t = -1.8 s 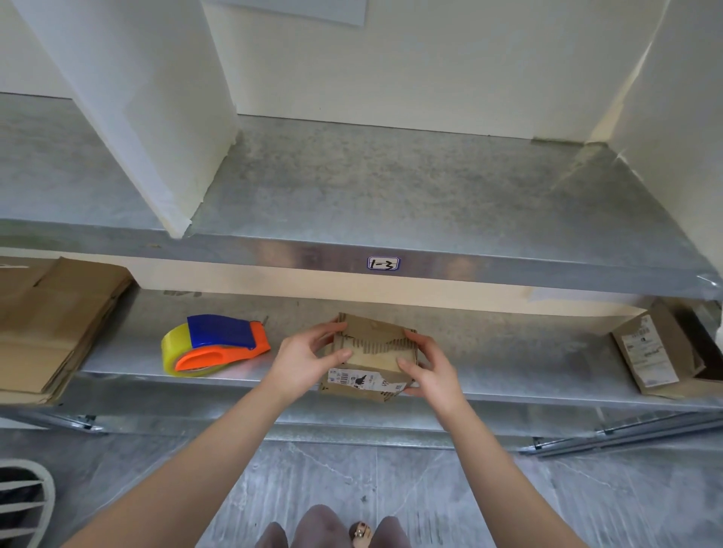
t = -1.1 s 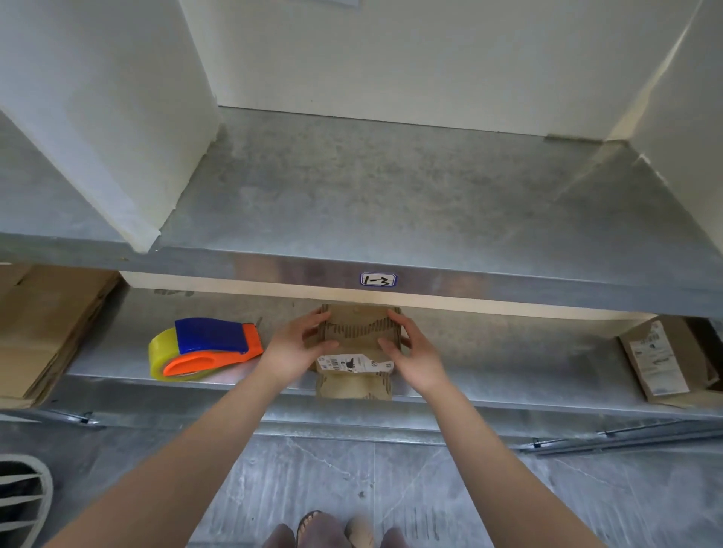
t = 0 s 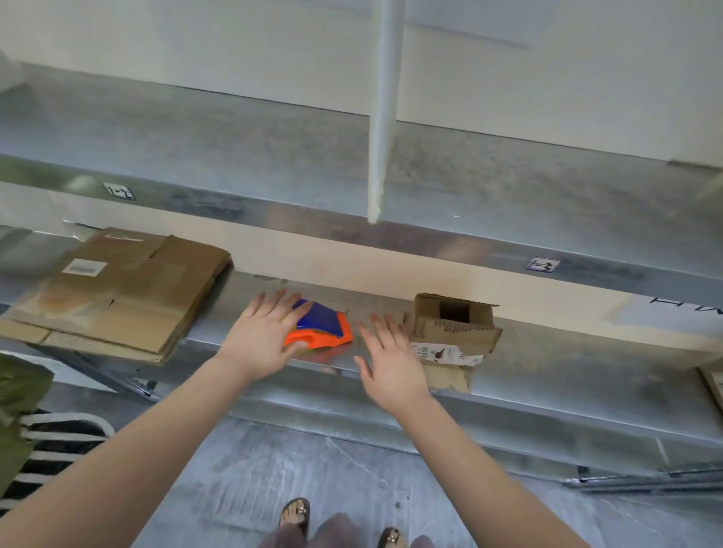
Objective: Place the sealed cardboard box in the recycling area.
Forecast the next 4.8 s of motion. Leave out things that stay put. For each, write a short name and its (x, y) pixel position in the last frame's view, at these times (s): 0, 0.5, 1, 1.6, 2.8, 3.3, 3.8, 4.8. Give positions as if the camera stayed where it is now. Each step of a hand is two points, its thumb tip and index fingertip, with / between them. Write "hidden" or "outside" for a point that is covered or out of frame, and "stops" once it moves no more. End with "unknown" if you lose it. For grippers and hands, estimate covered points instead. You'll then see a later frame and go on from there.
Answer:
blue and orange tape dispenser: (310, 328) (308, 322) (307, 331) (295, 312) (303, 319) (312, 317) (304, 314) (295, 316)
left hand: (306, 343)/(300, 314) (308, 335)/(309, 300) (288, 346)/(308, 312) (278, 326)/(300, 295) (281, 329)/(305, 296) (288, 327)/(313, 293) (277, 325)/(305, 290) (265, 331)/(290, 290)
right hand: (358, 352)/(359, 317) (354, 361)/(367, 330) (354, 350)/(367, 321) (355, 334)/(358, 316) (364, 348)/(367, 327) (370, 332)/(374, 327) (357, 336)/(355, 332) (386, 331)/(383, 334)

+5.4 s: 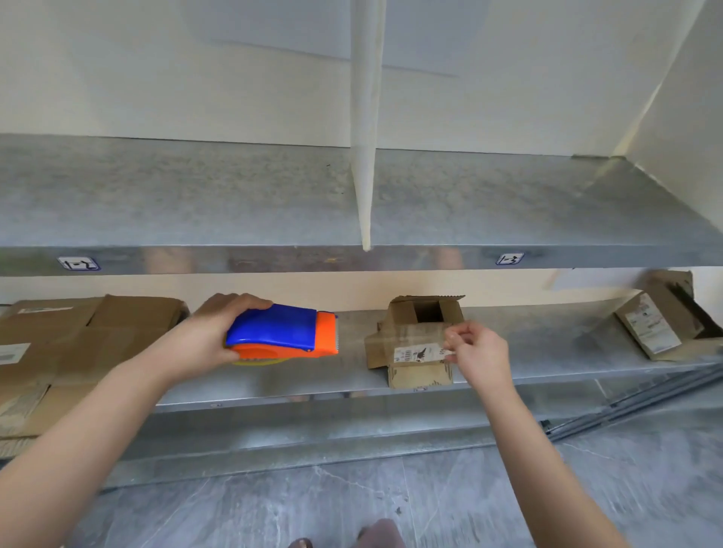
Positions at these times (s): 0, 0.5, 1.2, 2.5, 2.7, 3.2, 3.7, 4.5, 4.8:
blue and orange tape dispenser: (275, 334) (329, 324) (326, 307) (345, 310) (348, 309) (355, 308) (340, 304) (339, 316) (350, 321)
left hand: (243, 350)/(274, 303) (290, 343)/(324, 293) (301, 328)/(301, 288) (326, 332)/(329, 295) (319, 327)/(329, 299) (330, 325)/(340, 298) (315, 317)/(326, 302) (316, 325)/(338, 303) (331, 330)/(346, 305)
right hand: (451, 332)/(446, 334) (489, 313)/(487, 316) (471, 298)/(479, 302) (472, 315)/(472, 319) (472, 318)/(473, 321) (470, 327)/(465, 324) (436, 327)/(437, 302) (423, 333)/(426, 304) (422, 333)/(424, 305)

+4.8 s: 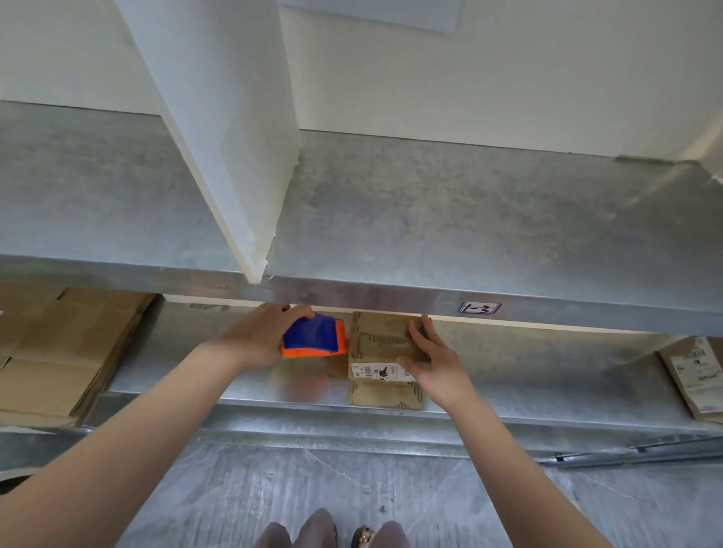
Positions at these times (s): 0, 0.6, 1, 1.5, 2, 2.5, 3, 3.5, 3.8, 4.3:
blue and orange tape dispenser: (306, 337) (291, 340) (272, 347) (268, 344) (255, 350) (255, 350) (255, 350) (255, 350) (249, 349) (249, 346)
left hand: (289, 341)/(312, 314) (269, 348)/(299, 321) (262, 357)/(279, 327) (285, 369)/(276, 315) (374, 370)/(372, 315) (377, 390)/(371, 352) (381, 392)/(376, 347) (290, 395)/(283, 346) (249, 382)/(239, 340) (253, 370)/(251, 328)
right hand: (398, 356)/(409, 322) (399, 352)/(409, 319) (401, 356)/(410, 320) (402, 357)/(410, 319) (408, 355)/(419, 318) (382, 391)/(398, 344) (388, 384)/(400, 338) (341, 405)/(338, 359) (283, 393)/(284, 347) (297, 385)/(310, 345)

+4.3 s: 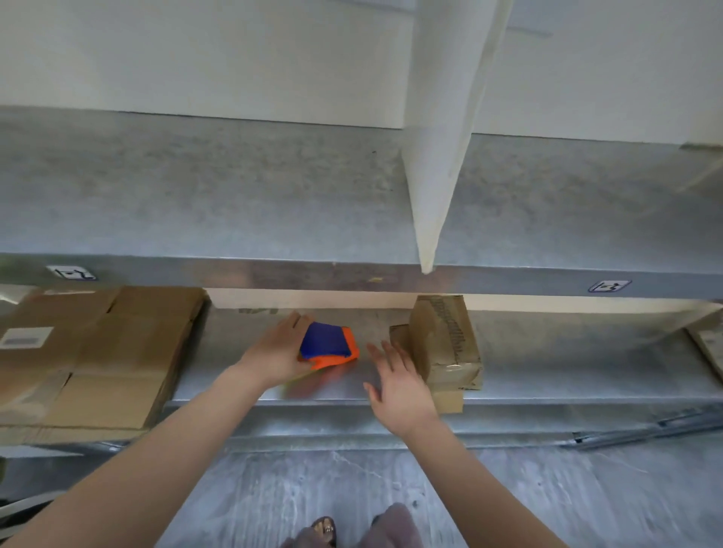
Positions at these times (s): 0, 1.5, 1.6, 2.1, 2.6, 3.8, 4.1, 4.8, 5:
blue and orange tape dispenser: (319, 345) (362, 337) (364, 336) (379, 336) (369, 328) (387, 336) (387, 338) (389, 339) (385, 333)
left hand: (327, 367)/(314, 328) (344, 344)/(369, 303) (340, 349)/(369, 302) (360, 356)/(379, 293) (353, 348)/(368, 288) (376, 354)/(389, 300) (376, 357)/(387, 301) (378, 361)/(388, 310) (377, 352)/(385, 301)
right hand: (367, 379)/(373, 340) (408, 345)/(402, 344) (418, 342)/(413, 343) (451, 342)/(450, 345) (497, 340)/(496, 346) (473, 342)/(475, 322) (475, 347)/(471, 320) (443, 351)/(452, 303) (445, 355)/(447, 306)

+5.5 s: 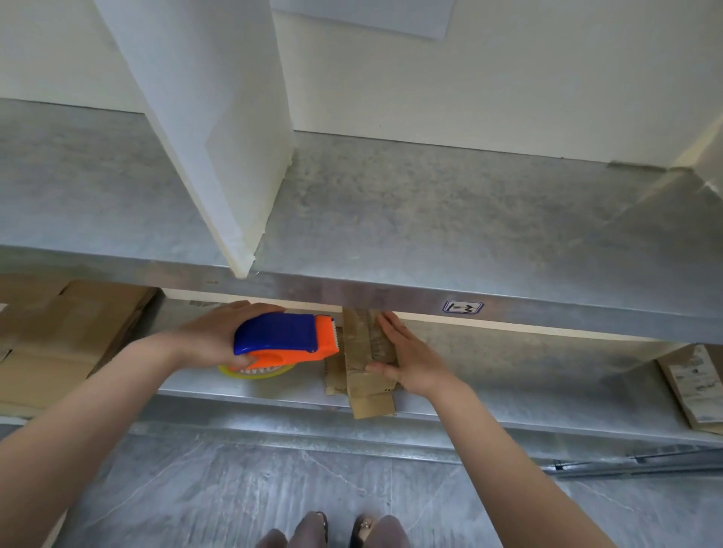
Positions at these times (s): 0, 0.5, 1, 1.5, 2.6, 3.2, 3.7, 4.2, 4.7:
blue and orange tape dispenser: (278, 341) (270, 347) (285, 356) (277, 351) (285, 357) (267, 353) (261, 345) (244, 343) (244, 343)
left hand: (258, 359)/(284, 314) (252, 369)/(275, 314) (274, 381)/(298, 327) (269, 366)/(288, 321) (281, 360)/(314, 330) (274, 358)/(289, 327) (263, 360)/(278, 319) (343, 360)/(344, 314) (355, 359)/(362, 347)
right hand: (364, 366)/(377, 313) (362, 368)/(375, 313) (362, 366)/(377, 314) (355, 368)/(375, 312) (353, 367)/(375, 313) (358, 364)/(379, 312) (354, 363)/(376, 312) (362, 361)/(381, 322) (382, 366)/(383, 336)

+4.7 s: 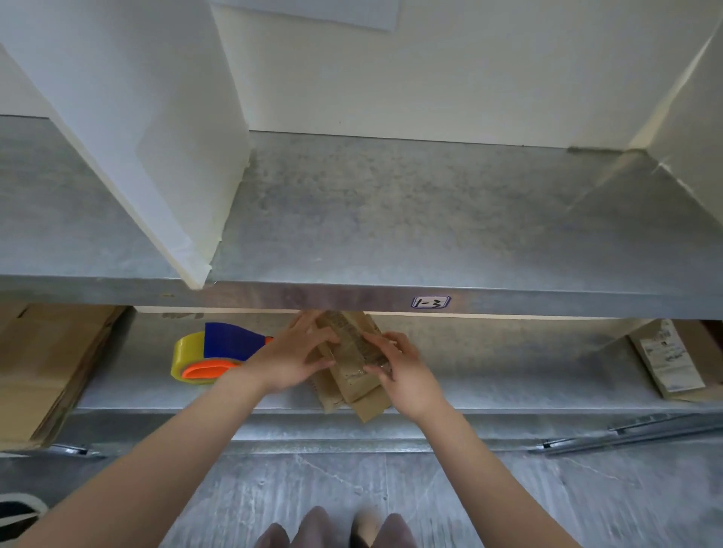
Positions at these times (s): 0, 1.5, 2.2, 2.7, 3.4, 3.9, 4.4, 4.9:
small brown cardboard box with white label: (354, 360) (361, 369) (379, 369) (371, 359) (460, 360) (692, 403) outside (701, 357)
left hand: (337, 360)/(344, 347) (339, 338)/(321, 342) (355, 390)/(332, 338) (359, 402)/(342, 362) (370, 390)/(373, 337) (568, 429)/(555, 370) (688, 419)/(641, 375) (665, 394)/(631, 371)
right hand: (365, 364)/(365, 334) (401, 344)/(404, 352) (364, 402)/(405, 363) (353, 404)/(374, 374) (438, 402)/(455, 389) (647, 441)/(674, 439) (683, 414)/(691, 398) (669, 399)/(680, 381)

